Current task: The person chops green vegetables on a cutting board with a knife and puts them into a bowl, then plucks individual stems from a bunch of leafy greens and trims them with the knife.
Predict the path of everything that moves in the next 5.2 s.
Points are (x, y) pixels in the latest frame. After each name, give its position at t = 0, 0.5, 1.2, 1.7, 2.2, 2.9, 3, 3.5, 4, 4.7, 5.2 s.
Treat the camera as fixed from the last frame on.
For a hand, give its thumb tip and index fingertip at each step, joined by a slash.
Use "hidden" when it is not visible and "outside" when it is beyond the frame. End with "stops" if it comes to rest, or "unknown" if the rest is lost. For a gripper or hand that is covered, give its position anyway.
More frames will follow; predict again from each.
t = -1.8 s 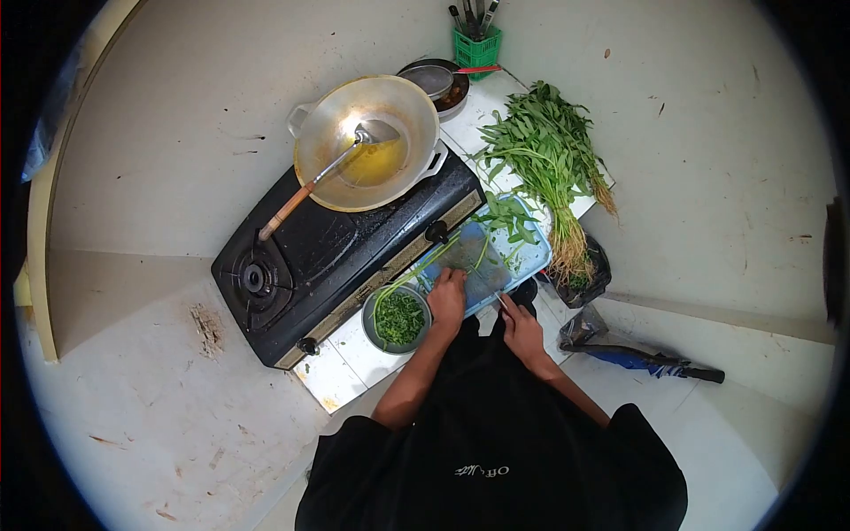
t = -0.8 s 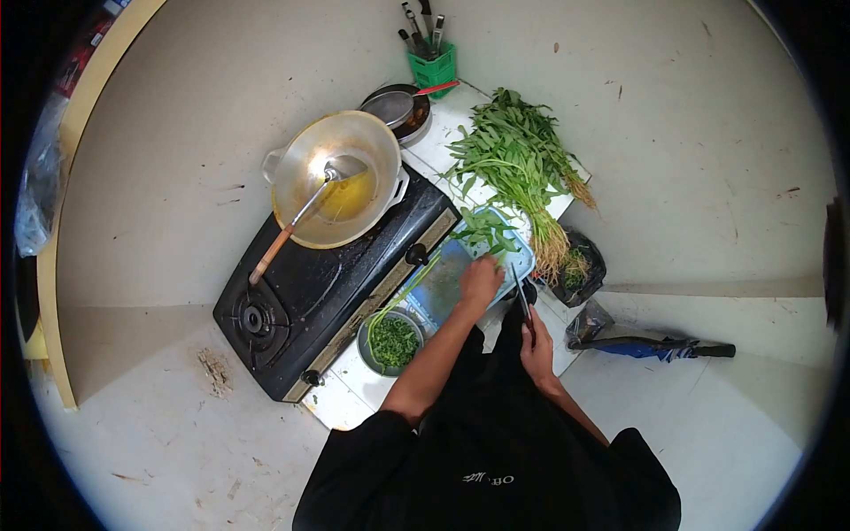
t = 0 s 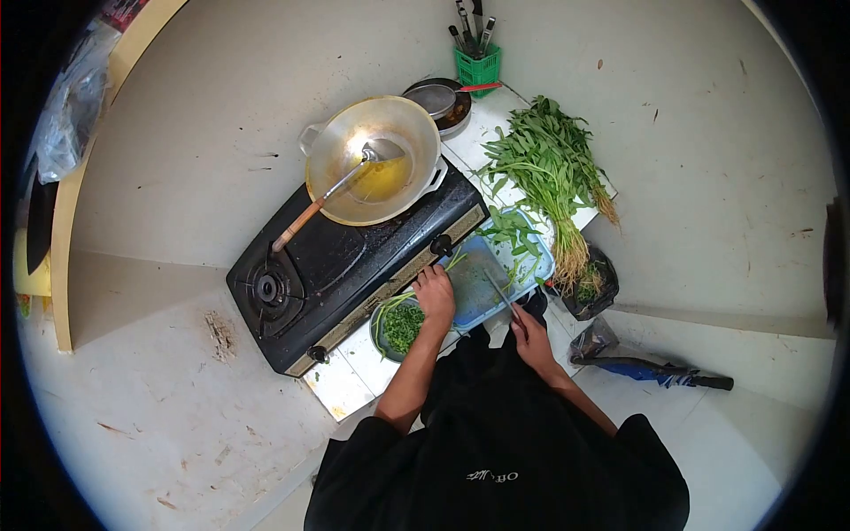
kitchen knife with red handle: (505, 297) (518, 281) (527, 268) (507, 259) (505, 273) (503, 274) (504, 274) (503, 269) (498, 284) (494, 285) (502, 277)
long green vegetable stems: (422, 284) (461, 271) (478, 280) (473, 282) (473, 281) (473, 282) (470, 287) (467, 287) (469, 275) (470, 275) (460, 280)
left hand: (438, 273)/(437, 270) (463, 270)/(459, 264) (480, 282)/(478, 275) (475, 282)/(473, 275) (474, 284)/(470, 278) (475, 285)/(471, 279) (474, 286)/(470, 281) (468, 288)/(464, 287) (468, 280)/(466, 278) stops
right hand: (516, 323)/(516, 303) (532, 305)/(530, 285) (545, 287)/(539, 267) (534, 284)/(524, 261) (527, 290)/(517, 269) (524, 289)/(514, 270) (524, 289)/(514, 269) (524, 287)/(514, 266) (514, 297)/(503, 276) (511, 299)/(500, 278) (523, 297)/(515, 276)

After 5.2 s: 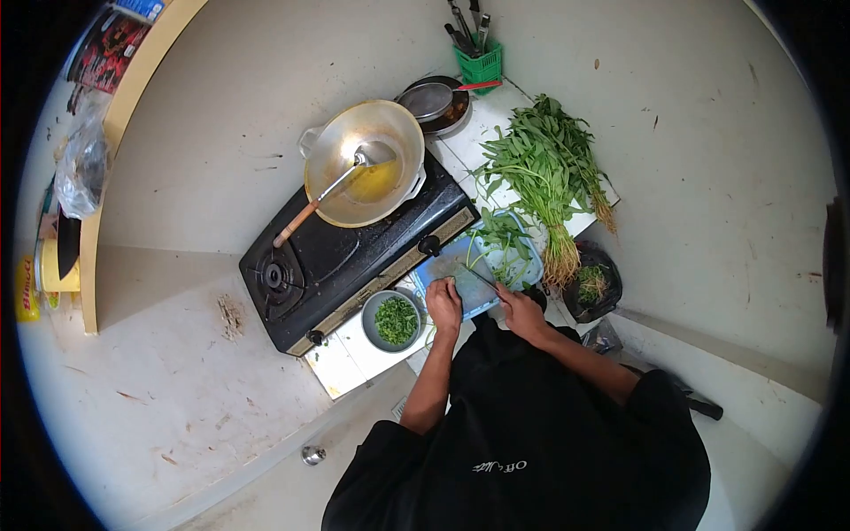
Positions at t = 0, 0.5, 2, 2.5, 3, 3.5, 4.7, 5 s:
kitchen knife with red handle: (485, 280) (515, 281) (519, 274) (516, 276) (515, 276) (498, 279) stops
long green vegetable stems: (446, 279) (459, 263) (458, 268) (468, 267) (482, 269) (463, 272) stops
left hand: (452, 278)/(450, 276) (459, 260)/(456, 250) (452, 274)/(451, 272) (461, 271)/(462, 270) (481, 277)/(478, 269) (456, 284)/(453, 274) (463, 275)/(462, 266) (461, 280)/(462, 271)
right hand: (504, 301)/(499, 280) (531, 305)/(530, 282) (535, 299)/(533, 276) (528, 298)/(527, 277) (528, 298)/(527, 279) (514, 298)/(511, 277) stops

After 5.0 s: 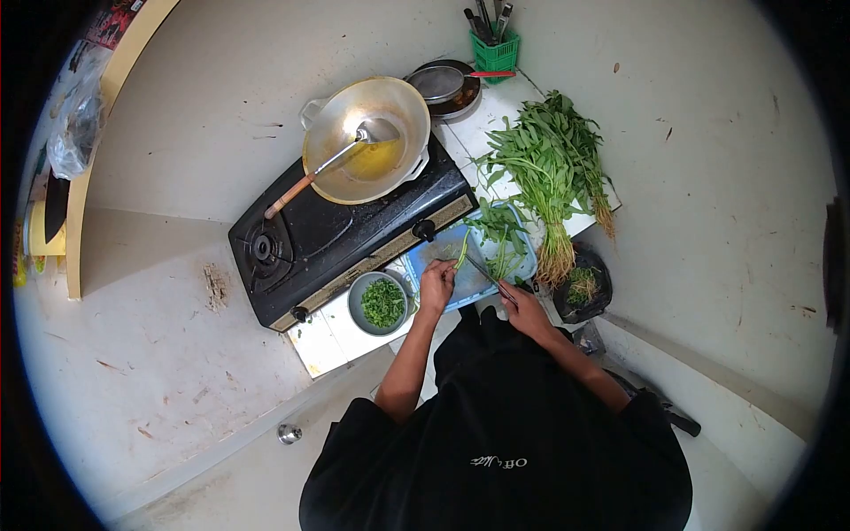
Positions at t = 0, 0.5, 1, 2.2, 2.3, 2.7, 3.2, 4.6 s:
kitchen knife with red handle: (487, 275) (484, 277) (483, 279) (468, 278) (467, 276) (490, 273) (508, 272) (528, 290)
long green vegetable stems: (458, 263) (456, 267) (446, 277) (448, 268) (448, 267) (448, 264) (432, 272) (438, 263)
left hand: (453, 268)/(454, 259) (449, 273)/(446, 267) (448, 269)/(443, 268) (454, 275)/(452, 273) (453, 277)/(451, 273) (446, 266)/(443, 259) (464, 248)/(458, 243) (459, 271)/(456, 267)
right hand: (505, 298)/(502, 277) (501, 296)/(496, 275) (499, 297)/(495, 275) (486, 299)/(482, 278) (485, 299)/(482, 278) (507, 299)/(506, 276) (519, 297)/(521, 275) (540, 311)/(540, 291)

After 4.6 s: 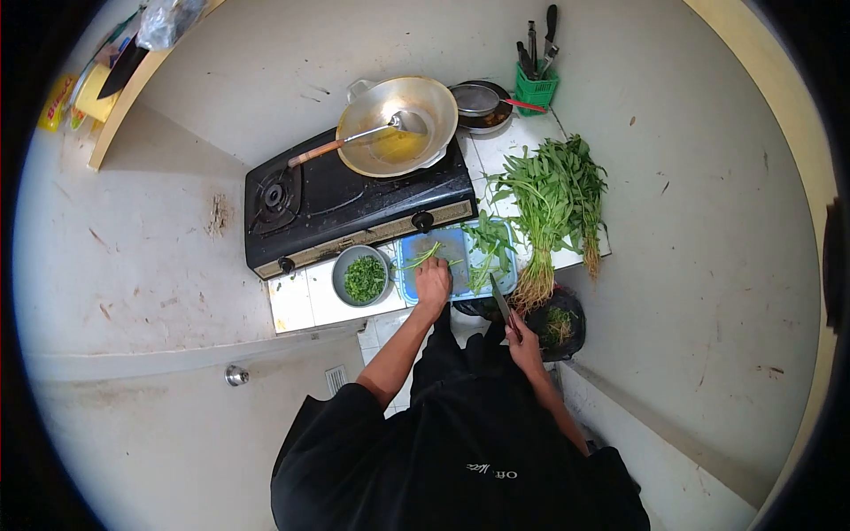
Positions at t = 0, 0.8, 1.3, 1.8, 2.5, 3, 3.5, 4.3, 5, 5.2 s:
kitchen knife with red handle: (502, 303) (489, 290) (480, 277) (446, 251) (392, 278) (398, 272) (397, 269) (404, 271) stops
long green vegetable stems: (426, 255) (418, 255) (427, 256) (427, 256) (420, 260) (430, 257) (437, 254) (447, 258) (445, 264) (444, 264)
left hand: (444, 267)/(442, 263) (446, 256)/(442, 250) (452, 282)/(449, 273) (437, 287)/(446, 282) (400, 299)/(402, 295) (403, 296)/(405, 292) (402, 293)/(404, 288) (405, 298)/(405, 292) stops
right hand: (508, 325)/(512, 306) (494, 315)/(500, 297) (478, 301)/(488, 286) (441, 279)/(451, 266) (409, 261)/(404, 243) (430, 260)/(428, 252) (433, 253)/(433, 246) (444, 246)/(447, 243) (435, 275)/(436, 265) (436, 273)/(436, 269)

